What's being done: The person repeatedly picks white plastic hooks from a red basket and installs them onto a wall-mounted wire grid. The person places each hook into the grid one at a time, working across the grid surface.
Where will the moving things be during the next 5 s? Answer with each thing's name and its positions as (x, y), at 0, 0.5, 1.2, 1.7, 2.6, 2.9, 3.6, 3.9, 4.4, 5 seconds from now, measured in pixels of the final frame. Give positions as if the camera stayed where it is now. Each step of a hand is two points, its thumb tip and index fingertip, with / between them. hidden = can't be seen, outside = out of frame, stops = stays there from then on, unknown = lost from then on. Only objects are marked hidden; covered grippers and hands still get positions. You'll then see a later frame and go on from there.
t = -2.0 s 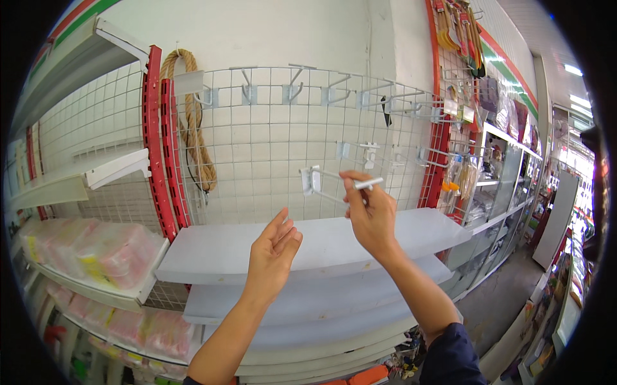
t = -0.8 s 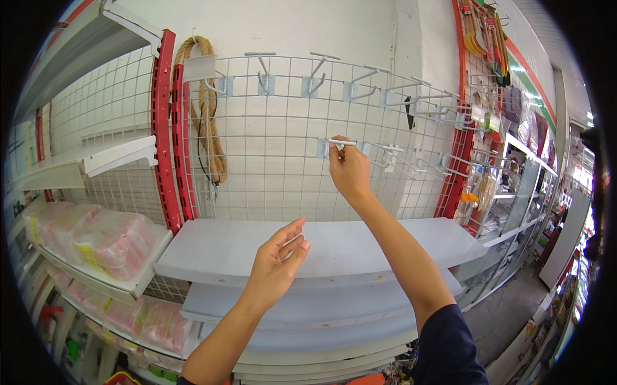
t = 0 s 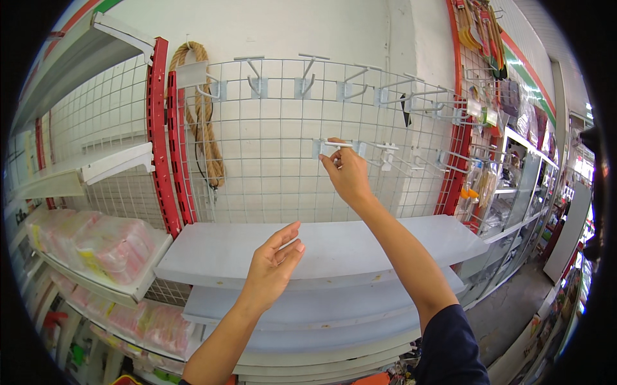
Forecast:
white double-prong display hook: hidden hidden hidden hidden outside outside hidden outside outside (259, 321)
left hand: (302, 247)/(298, 225) (298, 251)/(293, 230) (258, 339)/(258, 315) outside unknown
right hand: (322, 159)/(330, 144) (329, 206)/(338, 175) (298, 372)/(276, 353) outside outside outside outside outside outside (302, 326)/(305, 297)

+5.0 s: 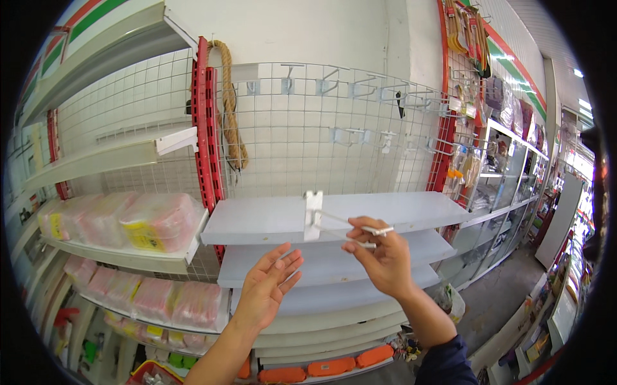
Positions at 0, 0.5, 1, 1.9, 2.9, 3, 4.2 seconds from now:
white double-prong display hook: (336, 224) (322, 151) (310, 131) (306, 142) stops
left hand: (281, 261)/(288, 247) (286, 253)/(294, 244) (283, 248)/(290, 239) (288, 248)/(295, 240) (267, 290)/(274, 279) (264, 299)/(271, 287) outside
right hand: (348, 245)/(350, 222) (324, 163)/(323, 150) (307, 137)/(308, 127) (302, 154)/(303, 142) (312, 294)/(296, 253) (304, 314)/(288, 278) outside

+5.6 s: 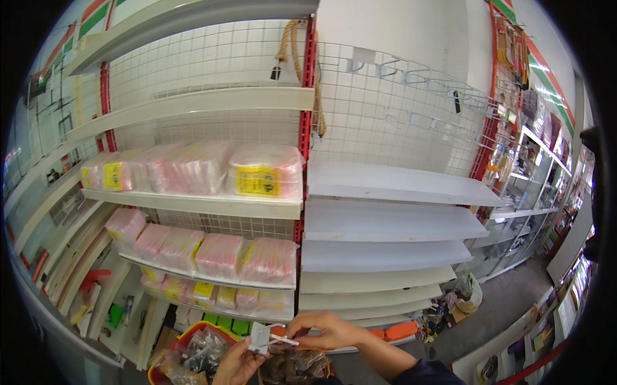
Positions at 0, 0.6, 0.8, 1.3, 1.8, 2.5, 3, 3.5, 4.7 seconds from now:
white display hook with wide plate: (270, 339) (356, 294) (368, 277) (393, 158) (365, 122) (333, 101) (332, 105) (332, 106) hidden
left hand: (241, 337)/(256, 337) (323, 285)/(331, 293) (340, 273)/(344, 283) (325, 196)/(349, 207) (330, 220)/(347, 227) (315, 237)/(329, 237) (315, 238)/(329, 239) (316, 239)/(330, 240) (271, 321)/(281, 316)
right hand: (296, 342)/(282, 327) (383, 312)/(359, 309) (396, 294)/(368, 296) (391, 181)/(384, 161) (358, 133)/(358, 118) (329, 109)/(333, 97) (329, 115)/(331, 102) (330, 114)/(331, 101) (352, 260)/(341, 250)

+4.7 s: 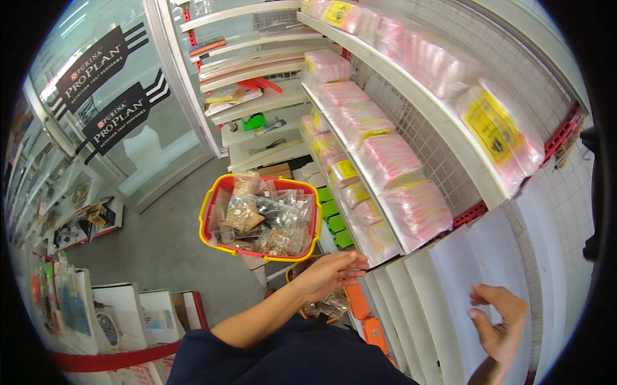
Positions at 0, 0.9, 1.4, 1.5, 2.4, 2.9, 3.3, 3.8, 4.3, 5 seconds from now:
clear bag of small brass hardware: (243, 212) (243, 212) (244, 217) (241, 211) (240, 212) (255, 214) (270, 229) (256, 228) (262, 223) (503, 216)
left hand: (355, 254)/(367, 260) (211, 255)/(221, 258) (211, 256)/(221, 260) (210, 258)/(220, 261) (236, 209)/(237, 208) (258, 203)/(260, 202) (273, 216)/(274, 212) (259, 218)/(259, 214) (272, 213)/(274, 207) (447, 231)/(459, 211)
right hand: (471, 311)/(480, 289) (261, 248)/(266, 245) (260, 212)/(264, 213) (254, 206)/(258, 208) (257, 216)/(261, 214) (275, 213)/(282, 212) (294, 225)/(300, 223) (273, 227)/(279, 225) (286, 218)/(290, 214) (543, 207)/(541, 204)

